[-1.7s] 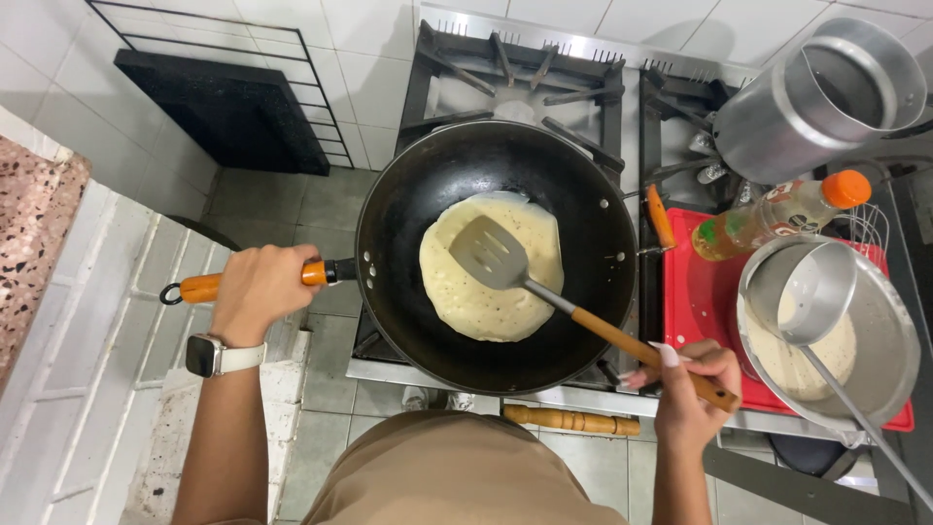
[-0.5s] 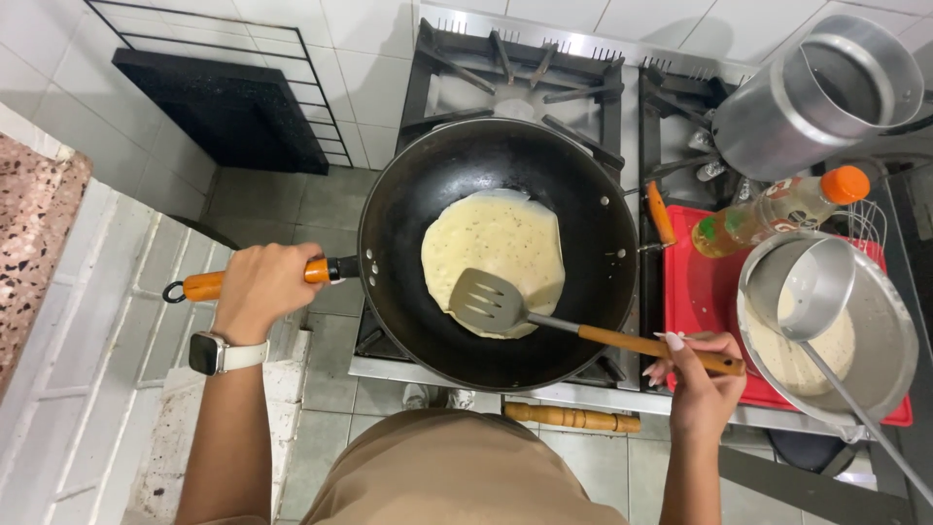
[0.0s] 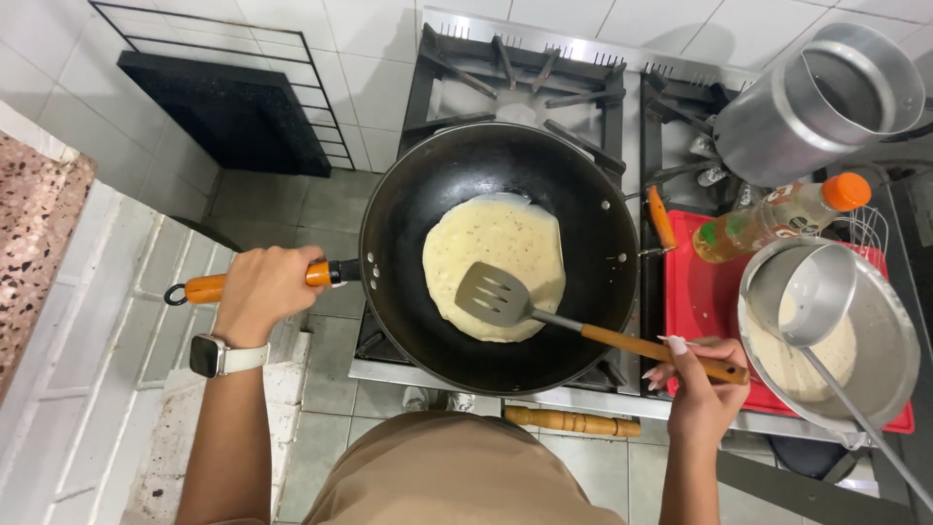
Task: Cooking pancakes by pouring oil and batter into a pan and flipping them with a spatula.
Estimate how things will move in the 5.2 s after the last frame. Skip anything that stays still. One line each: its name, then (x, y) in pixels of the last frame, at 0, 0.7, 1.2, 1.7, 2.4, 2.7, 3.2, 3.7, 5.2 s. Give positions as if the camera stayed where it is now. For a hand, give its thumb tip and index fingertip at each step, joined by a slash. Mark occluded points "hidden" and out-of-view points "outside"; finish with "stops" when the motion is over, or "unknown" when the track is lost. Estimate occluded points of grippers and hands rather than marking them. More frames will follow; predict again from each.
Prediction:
slotted spatula with wooden handle: (592, 331) (606, 326) (579, 326) (530, 332) (561, 322) (552, 333) (627, 326) (559, 324) (553, 325)
right hand: (676, 341)/(690, 362) (701, 336)/(713, 360) (638, 351)/(668, 384) (558, 382)/(590, 402) (599, 393)/(599, 385) (591, 387)/(593, 394) (670, 391)/(668, 401) (599, 372)/(605, 385) (594, 372)/(595, 383)

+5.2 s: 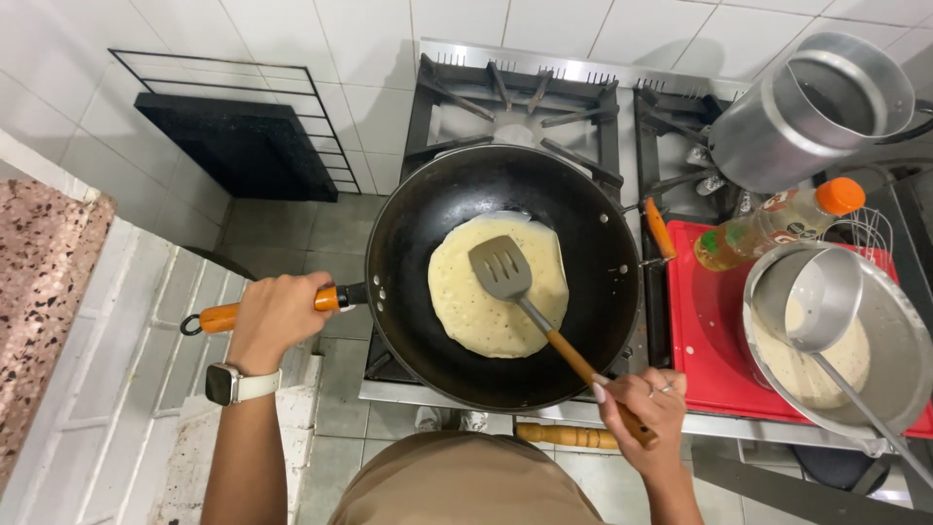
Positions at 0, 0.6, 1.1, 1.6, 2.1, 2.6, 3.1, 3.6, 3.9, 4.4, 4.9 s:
slotted spatula with wooden handle: (555, 338) (551, 360) (590, 368) (565, 393) (580, 381) (681, 246) (628, 172) (579, 132) (559, 122) (518, 122) (571, 126)
right hand: (598, 385)/(601, 395) (599, 413)/(597, 423) (636, 416)/(640, 438) (620, 440)/(621, 459) (651, 439)/(655, 439) (739, 292)/(770, 264) (664, 159)/(718, 124) (602, 110)/(649, 64) (580, 101)/(619, 54) (538, 104)/(567, 59) (595, 97)/(628, 51)

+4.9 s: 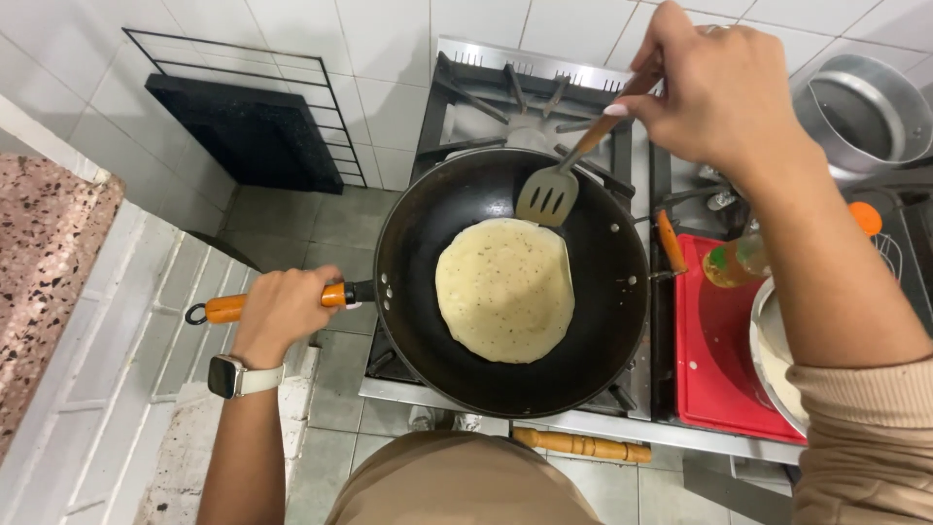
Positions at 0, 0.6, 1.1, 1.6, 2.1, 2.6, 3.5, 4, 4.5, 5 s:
slotted spatula with wooden handle: (592, 137) (631, 163) (649, 173) (676, 231) (662, 220) (659, 212) (682, 287) (673, 304) (667, 331) (647, 344)
right hand: (619, 109)/(655, 65) (653, 136)/(704, 99) (684, 132)/(732, 104) (729, 188)/(780, 179) (718, 196)/(756, 199) (717, 204)/(757, 223) (734, 256)/(781, 279) (739, 265)/(805, 291) (750, 306)/(811, 338) (728, 335)/(795, 372)

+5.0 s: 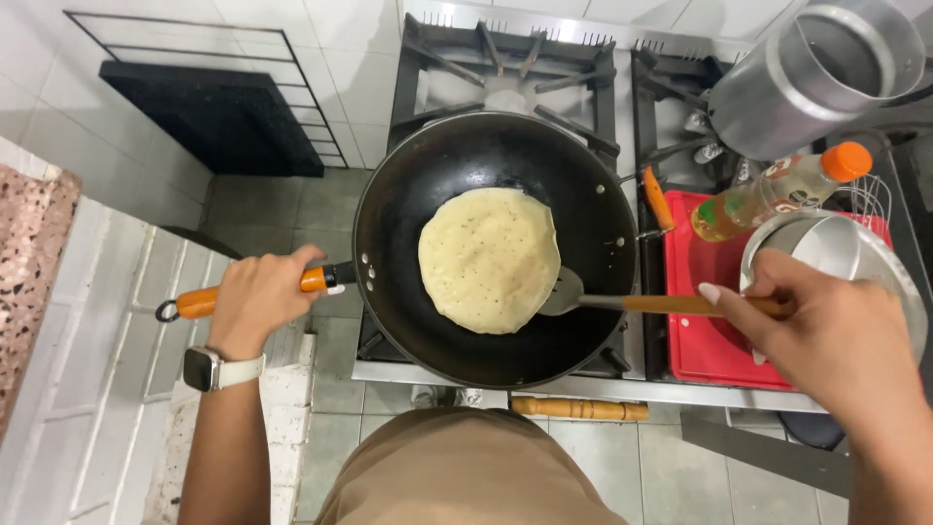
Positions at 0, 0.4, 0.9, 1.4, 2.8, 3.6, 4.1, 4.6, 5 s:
slotted spatula with wooden handle: (639, 303) (636, 303) (616, 309) (639, 311) (594, 216) (583, 274) (595, 261) (686, 229) (681, 277)
pancake: (490, 261) (496, 264) (484, 250) (497, 256) (508, 266) (511, 264) (491, 261) stops
left hand: (317, 290)/(318, 257) (319, 291)/(320, 258) (319, 288)/(321, 258) (319, 287)/(321, 256) (316, 286)/(322, 251) (329, 290)/(326, 256) (324, 290)/(326, 255) (321, 290)/(326, 254) (318, 288)/(325, 232)
right hand: (720, 288)/(790, 320) (713, 301)/(774, 332) (704, 344)/(683, 336) (741, 330)/(711, 325) (739, 173)/(759, 206) (696, 257)/(702, 286) (722, 253)/(730, 275) (771, 268)/(797, 271) (794, 248)/(823, 268)

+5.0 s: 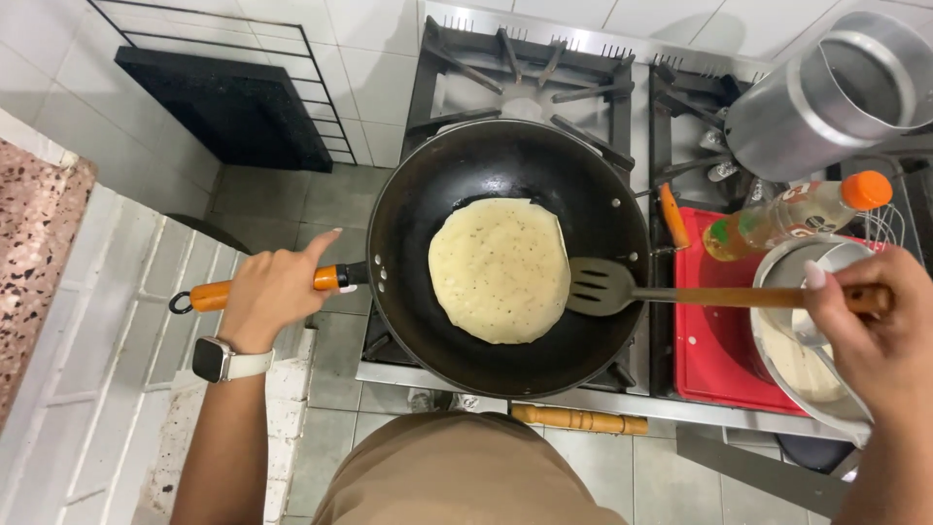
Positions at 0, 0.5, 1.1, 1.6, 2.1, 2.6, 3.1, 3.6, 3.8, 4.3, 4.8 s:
slotted spatula with wooden handle: (691, 296) (690, 308) (639, 304) (597, 299) (593, 316) (668, 293) (656, 284) (647, 309) (616, 326) (592, 324) (619, 303)
pancake: (499, 271) (499, 271) (493, 264) (483, 263) (487, 260) (602, 169) (503, 258) stops
right hand: (807, 274)/(835, 295) (815, 271)/(834, 292) (776, 295)/(782, 325) (693, 308)/(692, 323) (673, 358)/(641, 341) (695, 404)/(709, 344) (697, 380)/(697, 340) (721, 381)/(704, 334) (692, 387)/(676, 340) (655, 372)/(633, 335) (691, 361)/(682, 332)

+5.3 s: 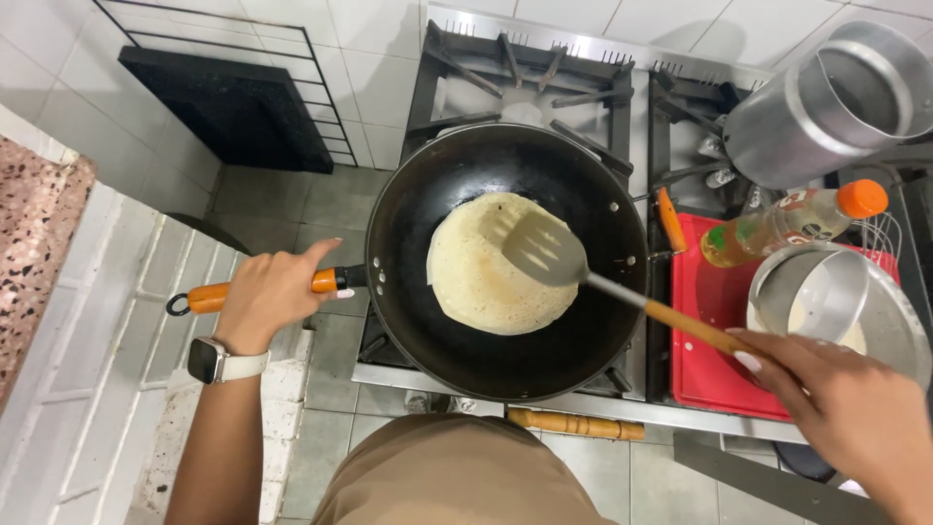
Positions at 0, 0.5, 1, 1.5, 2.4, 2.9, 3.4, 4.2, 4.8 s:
slotted spatula with wooden handle: (657, 311) (633, 350) (634, 354) (576, 303) (593, 340) (587, 335) (681, 336) (559, 360) (560, 360)
left hand: (325, 292)/(334, 241) (327, 292)/(335, 239) (329, 291)/(336, 239) (329, 291)/(335, 240) (329, 290)/(335, 238) (329, 289)/(335, 248) (337, 313)/(341, 258) (333, 296)/(325, 286) (333, 297)/(328, 284)
right hand: (757, 365)/(741, 331) (726, 395)/(700, 369) (736, 401)/(709, 370) (635, 349)/(622, 321) (655, 393)/(642, 369) (652, 400)/(644, 366) (788, 394)/(791, 431) (634, 417)/(617, 403) (639, 406)/(620, 397)

